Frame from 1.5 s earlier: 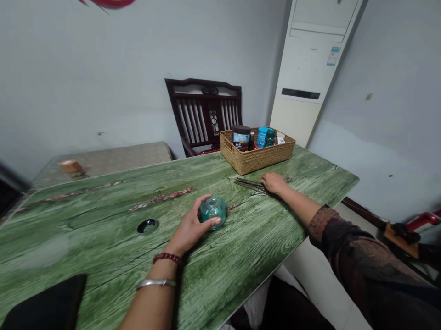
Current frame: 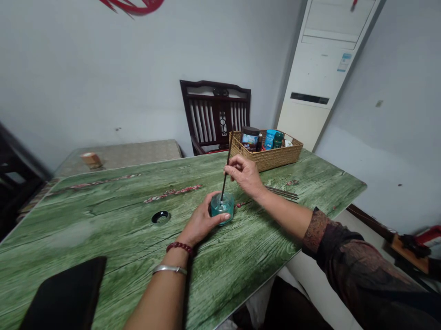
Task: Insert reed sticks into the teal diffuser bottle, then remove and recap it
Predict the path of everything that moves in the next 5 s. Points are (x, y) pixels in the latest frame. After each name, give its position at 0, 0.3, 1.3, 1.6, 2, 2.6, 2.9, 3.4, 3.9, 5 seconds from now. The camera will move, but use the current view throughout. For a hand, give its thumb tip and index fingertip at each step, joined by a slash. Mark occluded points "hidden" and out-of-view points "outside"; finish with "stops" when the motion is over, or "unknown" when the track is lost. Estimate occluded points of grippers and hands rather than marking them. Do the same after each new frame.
dark reed stick: hidden hidden (257, 157) (243, 152) (236, 174) (236, 174) (236, 174) (236, 174) hidden hidden
dark reed stick: hidden hidden hidden hidden hidden hidden hidden (252, 163) (239, 155) hidden
right hand: (221, 167)/(228, 169) (247, 175)/(249, 177) (256, 164)/(255, 162) (239, 156)/(242, 155) (231, 177)/(232, 175) (272, 191)/(271, 191) (271, 191)/(271, 192) (248, 165)/(250, 163) (231, 164)/(235, 162) (274, 188)/(272, 186)

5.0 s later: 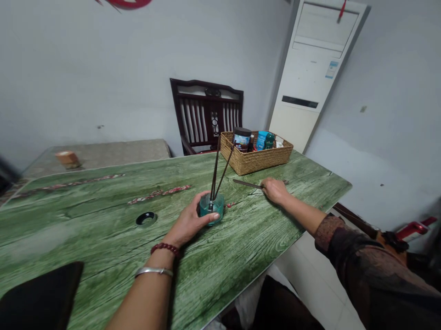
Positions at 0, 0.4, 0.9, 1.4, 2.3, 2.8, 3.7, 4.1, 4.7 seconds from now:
dark reed stick: hidden hidden (258, 191) (240, 154) hidden hidden hidden hidden hidden
dark reed stick: hidden hidden hidden hidden (258, 194) (247, 170) hidden hidden hidden
dark reed stick: hidden hidden hidden hidden (257, 185) (257, 185) (257, 185) (259, 186) (252, 170)
right hand: (264, 189)/(262, 187) (265, 192)/(264, 191) (265, 190)/(263, 191) (231, 165)/(236, 165) (263, 193)/(262, 194) (247, 167)/(247, 163) (247, 176)/(243, 177) (267, 186)/(266, 187) (248, 174)/(249, 173)

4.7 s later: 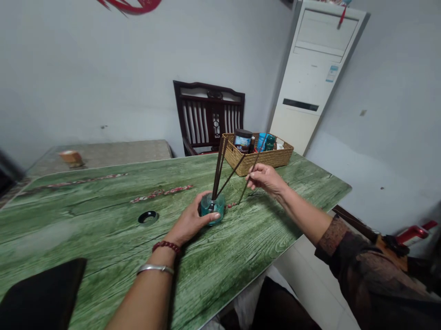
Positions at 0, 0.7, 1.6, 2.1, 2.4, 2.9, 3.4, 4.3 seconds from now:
teal glass diffuser bottle: (212, 209) (212, 208) (196, 182) (200, 169) (200, 169) (200, 169) (205, 180) (215, 202)
dark reed stick: (252, 171) (230, 155) hidden hidden hidden hidden hidden hidden
bunch of dark reed sticks: hidden hidden (195, 149) (198, 143) (198, 143) (198, 143) (210, 138) (246, 126)
left hand: (220, 213)/(213, 194) (219, 215)/(213, 194) (199, 184)/(189, 174) (191, 168)/(178, 163) (183, 190)/(171, 172) (182, 188)/(173, 178) unknown
right hand: (248, 175)/(250, 173) (219, 179)/(219, 177) (223, 199)/(224, 199) (223, 200)/(226, 197) (238, 168)/(231, 155) (232, 186)/(225, 175) (204, 174)/(214, 161) (233, 133)/(227, 146)

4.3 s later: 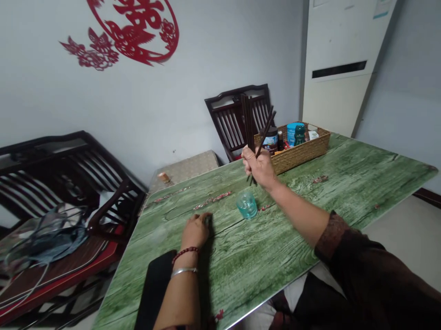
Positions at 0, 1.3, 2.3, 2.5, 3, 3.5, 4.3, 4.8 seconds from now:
bunch of dark reed sticks: (252, 142) (299, 181) stops
left hand: (211, 218)/(213, 213) (247, 199)/(240, 194) (247, 201)/(239, 187) (251, 203)/(238, 188) (250, 202)/(237, 188) (247, 208)/(243, 196) (217, 230)/(220, 249) (236, 230)/(228, 248)
right hand: (244, 149)/(243, 160) (278, 190)/(279, 181) (246, 218)/(245, 197) (246, 218)/(245, 197) (246, 219)/(245, 198) (247, 225)/(243, 202) (287, 183)/(294, 202) (267, 217)/(282, 224)

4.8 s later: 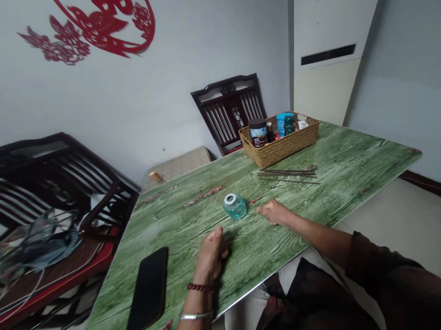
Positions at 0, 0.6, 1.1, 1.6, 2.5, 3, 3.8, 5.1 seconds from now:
black and silver ring cap: (231, 199) (229, 199) (229, 199) (229, 198) (228, 198) (203, 205) (202, 209) (202, 209)
left hand: (222, 225)/(217, 242) (220, 197)/(217, 185) (233, 203)/(227, 190) unknown
right hand: (254, 209)/(270, 215) (234, 221)/(229, 193) (232, 220)/(229, 196) (232, 221)/(229, 197) (231, 221)/(230, 196) (233, 221)/(230, 196) (237, 218)/(230, 190) (235, 165)/(239, 162)

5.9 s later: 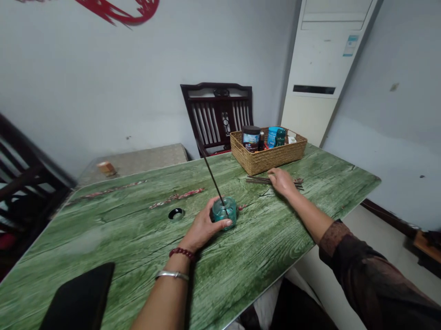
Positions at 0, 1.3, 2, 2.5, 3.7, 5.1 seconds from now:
dark reed stick: hidden hidden (225, 175) (204, 180) stops
dark reed stick: hidden hidden hidden (257, 201) (238, 157) (217, 173)
right hand: (269, 176)/(267, 174) (258, 171)/(258, 172) (221, 183)/(226, 181) (258, 196)/(257, 196) (231, 167)/(236, 164) (257, 198)/(257, 199)

